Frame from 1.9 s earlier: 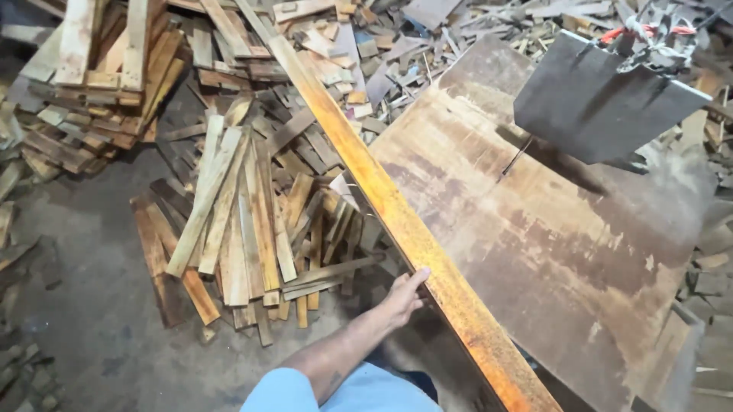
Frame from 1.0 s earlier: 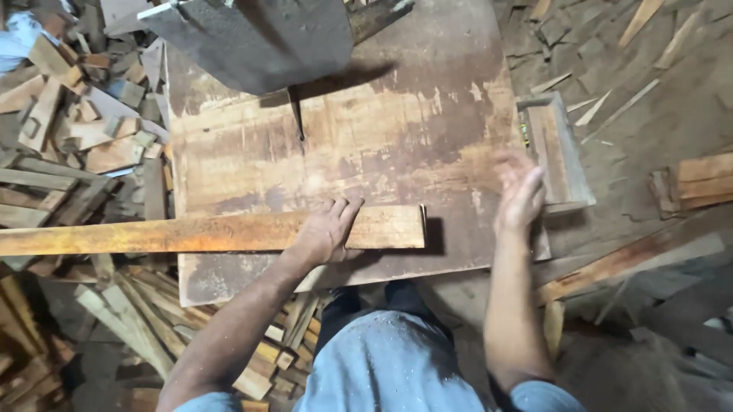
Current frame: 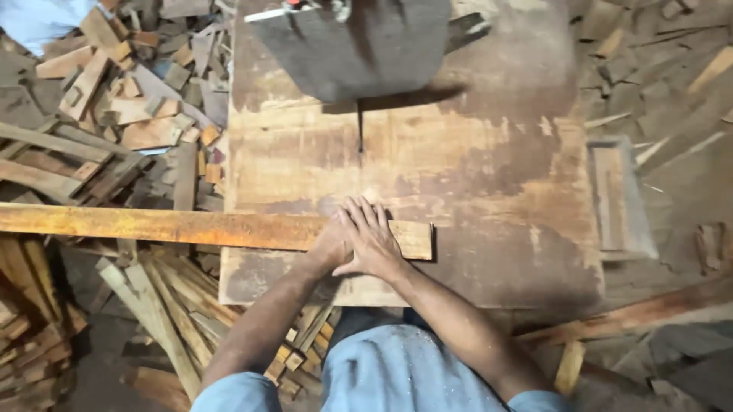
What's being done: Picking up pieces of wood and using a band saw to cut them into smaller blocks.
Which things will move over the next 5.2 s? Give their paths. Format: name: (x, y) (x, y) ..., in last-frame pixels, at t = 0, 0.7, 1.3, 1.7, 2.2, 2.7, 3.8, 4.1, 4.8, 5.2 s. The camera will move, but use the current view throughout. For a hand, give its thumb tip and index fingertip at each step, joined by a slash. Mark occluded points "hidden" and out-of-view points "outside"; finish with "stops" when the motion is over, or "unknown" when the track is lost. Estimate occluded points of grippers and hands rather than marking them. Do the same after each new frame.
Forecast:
long orange wooden plank: (212, 228) (201, 224) (179, 188) (180, 170) (179, 154) (183, 145) (179, 250) (178, 251) (344, 256) (332, 244)
left hand: (367, 248)/(374, 215) (173, 225)/(196, 222) (141, 188)/(163, 184) (135, 170)/(160, 169) (136, 159)/(159, 159) (136, 150)/(159, 149) (161, 244)/(180, 236) (262, 270)/(249, 225) (421, 260)/(416, 215) (419, 260)/(406, 208)
right hand: (338, 275)/(342, 209) (322, 246)/(328, 201) (281, 197)/(292, 153) (280, 180)/(288, 136) (286, 167)/(290, 123) (287, 156)/(290, 114) (317, 239)/(307, 213) (318, 257)/(313, 221) (505, 232)/(514, 199) (595, 208)/(612, 199)

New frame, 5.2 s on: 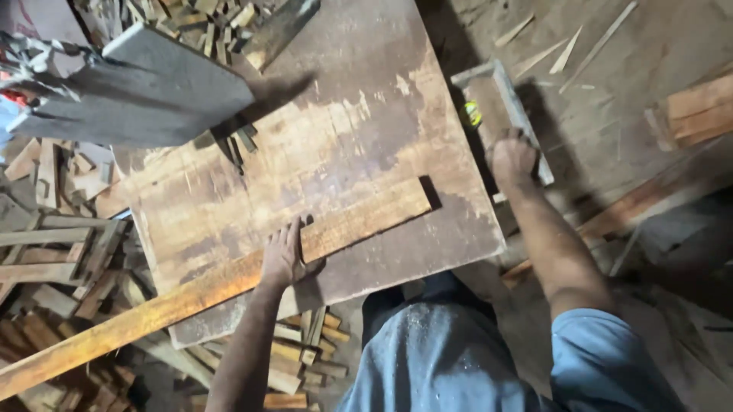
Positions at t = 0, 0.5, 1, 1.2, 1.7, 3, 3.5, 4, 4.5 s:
long orange wooden plank: (223, 283) (206, 295) (224, 288) (239, 283) (256, 275) (203, 294) (201, 289) (145, 257) (150, 242)
pale wooden template block: (494, 126) (386, 207) (371, 216) (371, 218) (375, 217) (379, 216) (373, 212) (296, 182) (301, 165)
left hand: (324, 264)/(296, 219) (327, 267)/(292, 214) (326, 267)/(298, 216) (334, 265)/(307, 214) (340, 255)/(321, 212) (340, 254)/(314, 217) (265, 277)/(242, 248) (208, 251)/(178, 219) (206, 238)/(175, 207)
right hand: (495, 149)/(508, 135) (399, 216)/(393, 206) (366, 219)/(353, 199) (359, 219)/(350, 201) (361, 217)/(355, 201) (366, 231)/(350, 204) (363, 232)/(350, 196) (295, 210)/(274, 169) (297, 194)/(277, 154)

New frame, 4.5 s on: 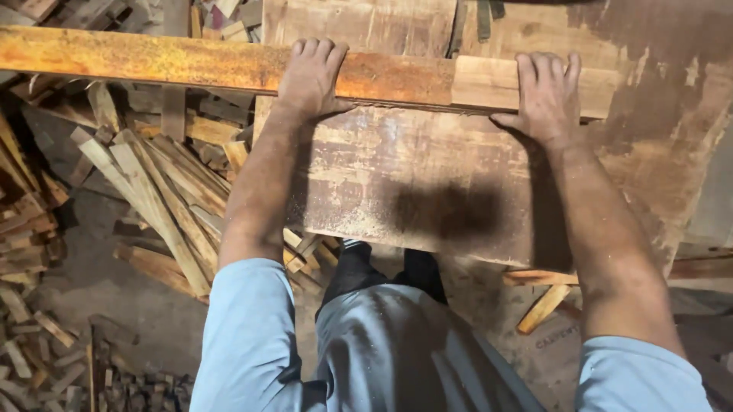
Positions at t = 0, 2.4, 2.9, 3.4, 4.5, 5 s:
long orange wooden plank: (281, 70) (376, 14) outside outside (319, 74) (366, 118)
pale wooden template block: (534, 87) (554, 7) (549, 7) outside (598, 243) (547, 153)
short orange-brown wooden block: hidden hidden hidden (544, 23) (577, 252) (573, 240)
right hand: (492, 116)/(522, 56) (515, 56)/outside (508, 48)/outside (506, 27)/outside (562, 268)/(591, 222) (513, 186)/(546, 120)

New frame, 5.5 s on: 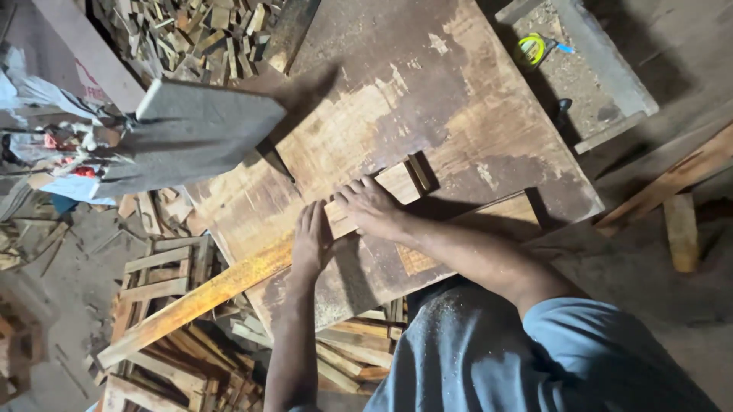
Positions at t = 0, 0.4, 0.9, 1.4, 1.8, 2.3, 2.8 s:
long orange wooden plank: (258, 267) (263, 264) (264, 261) (260, 264) (227, 283) (233, 282) (223, 264)
pale wooden template block: (370, 199) (372, 194) (373, 194) (377, 193) (377, 193) (362, 201) (330, 166)
left hand: (347, 242)/(316, 204) (361, 235)/(327, 202) (360, 231)/(329, 203) (362, 234)/(331, 203) (340, 207)/(331, 198) (296, 266)/(257, 235) (278, 246)/(245, 222)
right hand: (362, 210)/(336, 187) (357, 210)/(338, 189) (360, 203)/(340, 183) (358, 206)/(336, 186) (367, 219)/(332, 188) (363, 227)/(336, 190) (339, 196)/(310, 162)

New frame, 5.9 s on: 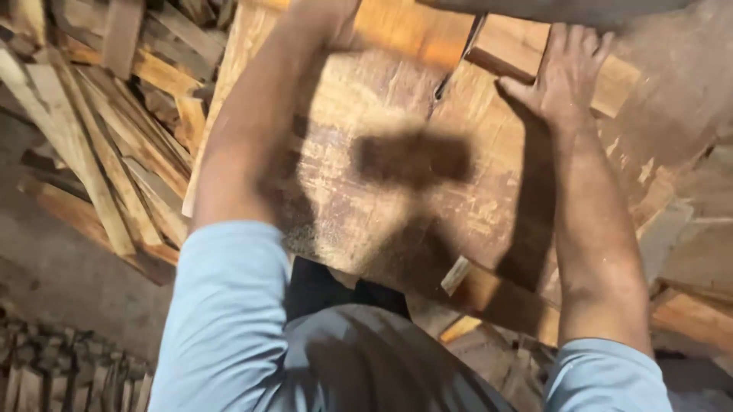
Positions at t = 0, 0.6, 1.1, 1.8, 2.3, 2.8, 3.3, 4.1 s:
long orange wooden plank: (372, 21) (261, 145) (258, 137) (331, 201) (364, 209) (388, 220) (388, 216) (251, 180)
pale wooden template block: (555, 63) (491, 157) (544, 267) (519, 262) (492, 214) stops
short orange wooden block: (544, 84) (480, 165) (528, 269) (503, 273) stops
left hand: (357, 87)/(366, 20) (353, 237)/(378, 195) (374, 222)/(394, 173) (464, 209)/(491, 178) (425, 233)/(438, 175) (432, 227)/(447, 177) (432, 222)/(447, 176) (376, 230)/(379, 172)
right hand: (497, 92)/(556, 36) (474, 158)/(488, 140) (541, 266)/(554, 248) (497, 286)/(523, 240) (480, 223)/(487, 185) (484, 209)/(488, 184) (483, 207)/(485, 180) (461, 237)/(486, 189)

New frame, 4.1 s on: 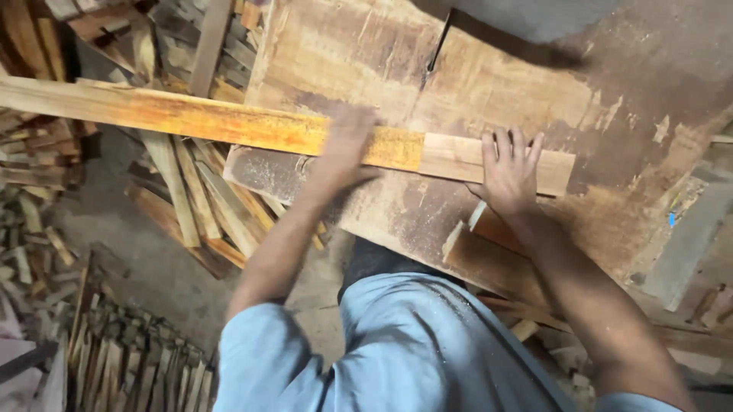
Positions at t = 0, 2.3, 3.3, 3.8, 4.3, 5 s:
long orange wooden plank: (275, 130) (363, 50) (377, 26) (378, 18) (338, 54) (264, 119)
pale wooden template block: (497, 164) (517, 80) (535, 56) (544, 45) (556, 17) (605, 189)
short yellow-orange wooden block: hidden hidden hidden hidden (541, 37) (587, 191)
right hand: (471, 192)/(489, 138) (480, 110)/(520, 48) (493, 89)/(544, 21) (507, 74)/(555, 6) (518, 42)/outside (563, 204)/(611, 158)

